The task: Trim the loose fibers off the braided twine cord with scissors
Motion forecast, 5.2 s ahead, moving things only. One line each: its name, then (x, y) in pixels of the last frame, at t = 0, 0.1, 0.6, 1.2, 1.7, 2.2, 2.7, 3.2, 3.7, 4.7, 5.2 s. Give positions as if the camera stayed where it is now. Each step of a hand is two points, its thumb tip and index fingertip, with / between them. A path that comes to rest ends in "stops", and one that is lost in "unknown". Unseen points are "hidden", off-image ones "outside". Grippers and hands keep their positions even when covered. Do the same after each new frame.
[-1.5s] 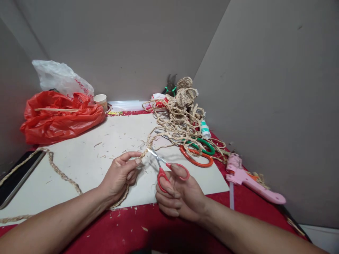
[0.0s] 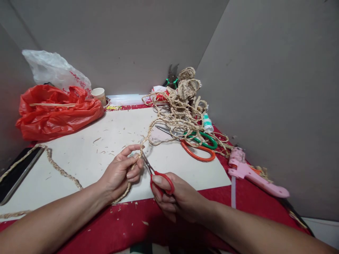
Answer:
small red-handled scissors: (153, 172) (154, 172) (156, 170) (155, 174) (162, 165) (160, 166) (161, 167) (163, 165) (161, 165) (183, 142) (192, 114)
braided twine cord: (140, 155) (140, 154) (140, 153) (136, 150) (139, 155) (140, 159) (139, 156) (139, 154) (140, 157) (145, 155) (161, 172)
left hand: (141, 156)/(141, 147) (141, 156)/(142, 147) (145, 156)/(140, 155) (139, 150)/(140, 153) (143, 154)/(145, 155) (146, 158)/(150, 158) (144, 156)/(147, 158) (144, 155)/(149, 152) (146, 158)/(148, 157) (145, 160)/(149, 156) (160, 179)/(165, 185)
right hand: (153, 176)/(161, 198) (153, 177)/(163, 198) (151, 176)/(168, 196) (154, 180)/(162, 200) (169, 161)/(178, 192) (166, 162)/(176, 191) (169, 166)/(182, 190) (169, 162)/(177, 194) (167, 162)/(175, 192) (187, 138)/(184, 153) (188, 107)/(189, 132)

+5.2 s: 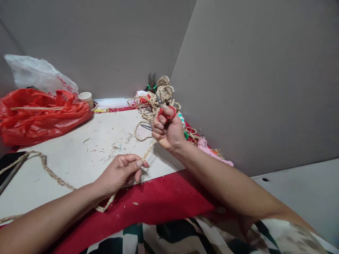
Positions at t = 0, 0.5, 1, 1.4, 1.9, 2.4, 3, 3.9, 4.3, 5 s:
small red-handled scissors: (164, 111) (171, 102) (166, 104) (171, 103) (167, 103) (161, 108) (144, 122) (147, 137) (146, 152) (147, 153)
braided twine cord: (145, 157) (137, 148) (139, 153) (139, 153) (138, 155) (139, 158) (133, 155) (125, 146) (128, 147) (128, 147)
left hand: (144, 162)/(149, 168) (135, 151)/(135, 158) (138, 160)/(142, 159) (134, 159)/(140, 155) (136, 158)/(143, 161) (134, 150)/(141, 153) (135, 154)/(140, 155) (127, 149)/(127, 146) stops
right hand: (160, 106)/(163, 125) (172, 91)/(169, 112) (167, 95)/(164, 111) (170, 94)/(167, 111) (167, 96)/(164, 112) (160, 102)/(160, 118) (142, 118)/(140, 134) (141, 144)/(150, 149) (149, 158)/(155, 158) (148, 159)/(155, 158)

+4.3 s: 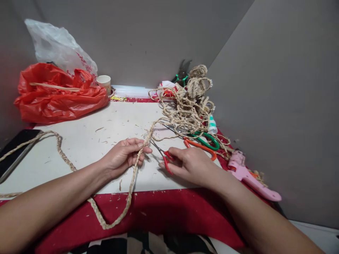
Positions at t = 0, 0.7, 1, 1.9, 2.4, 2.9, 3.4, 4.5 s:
right hand: (167, 162)/(172, 163) (165, 163)/(173, 163) (165, 163)/(172, 162) (166, 162)/(176, 165) (167, 162)/(176, 166) (167, 157)/(175, 163) (167, 161)/(174, 166) (168, 160)/(178, 167)

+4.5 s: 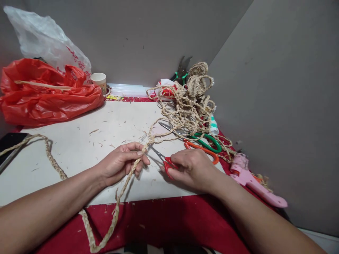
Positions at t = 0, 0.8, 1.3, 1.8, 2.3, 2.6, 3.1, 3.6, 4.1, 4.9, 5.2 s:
left hand: (144, 154)/(144, 151) (146, 153)/(147, 150) (147, 155)/(149, 152) (142, 151)/(142, 147) (146, 157)/(146, 153) (146, 152)/(143, 154) (150, 155)/(152, 154) (146, 151)/(146, 152) (147, 150)/(149, 151) (146, 154)/(148, 153) (147, 154)/(147, 154)
right hand: (168, 165)/(179, 172) (169, 165)/(180, 173) (169, 168)/(181, 173) (170, 164)/(184, 171) (166, 167)/(177, 171) (167, 166)/(174, 174) (165, 170)/(177, 171) (172, 163)/(186, 171) (170, 168)/(182, 172) (165, 168)/(174, 167) (166, 166)/(175, 169)

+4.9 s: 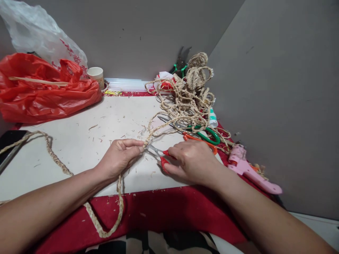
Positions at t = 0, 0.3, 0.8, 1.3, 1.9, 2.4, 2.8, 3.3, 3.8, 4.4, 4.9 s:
small red-handled scissors: (162, 156) (162, 155) (163, 155) (162, 157) (163, 159) (162, 153) (163, 151) (163, 151) (162, 151) (169, 148) (162, 155)
braided twine cord: (145, 145) (145, 144) (144, 142) (144, 146) (143, 142) (143, 140) (144, 140) (143, 139) (141, 140) (137, 141) (136, 138)
left hand: (145, 148)/(147, 147) (146, 148)/(146, 148) (144, 146)/(145, 146) (145, 149)/(143, 149) (145, 145)/(143, 144) (145, 145)/(145, 139) (145, 145)/(145, 140) (144, 144)/(143, 140) (143, 144)/(142, 141) (139, 146)/(137, 143) (139, 139)/(142, 143)
right hand: (164, 161)/(173, 160) (164, 159)/(173, 162) (166, 161)/(176, 163) (165, 158)/(174, 164) (161, 172)/(179, 175) (165, 152)/(170, 176) (168, 147)/(178, 171) (170, 146)/(178, 174) (168, 146)/(179, 171) (176, 150)/(184, 173) (164, 159)/(170, 180)

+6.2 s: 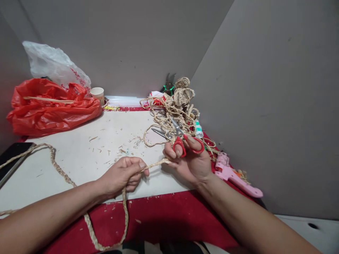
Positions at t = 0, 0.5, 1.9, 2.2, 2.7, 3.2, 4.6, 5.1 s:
small red-handled scissors: (182, 137) (178, 139) (173, 144) (177, 141) (156, 162) (155, 167) (157, 170) (160, 174)
braided twine cord: (149, 167) (151, 173) (152, 170) (139, 152) (138, 151) (139, 156) (139, 159) (139, 163)
left hand: (148, 163)/(148, 177) (155, 174)/(149, 184) (153, 172)/(153, 176) (139, 156)/(139, 155) (138, 155)/(138, 154) (142, 157)/(139, 158) (143, 162)/(140, 161) (143, 166)/(140, 165)
right hand: (186, 137)/(181, 156) (184, 143)/(177, 160) (176, 149)/(164, 163) (176, 149)/(164, 155) (160, 171)/(168, 172) (160, 173)/(166, 173) (160, 176)/(168, 175) (163, 178)/(173, 180)

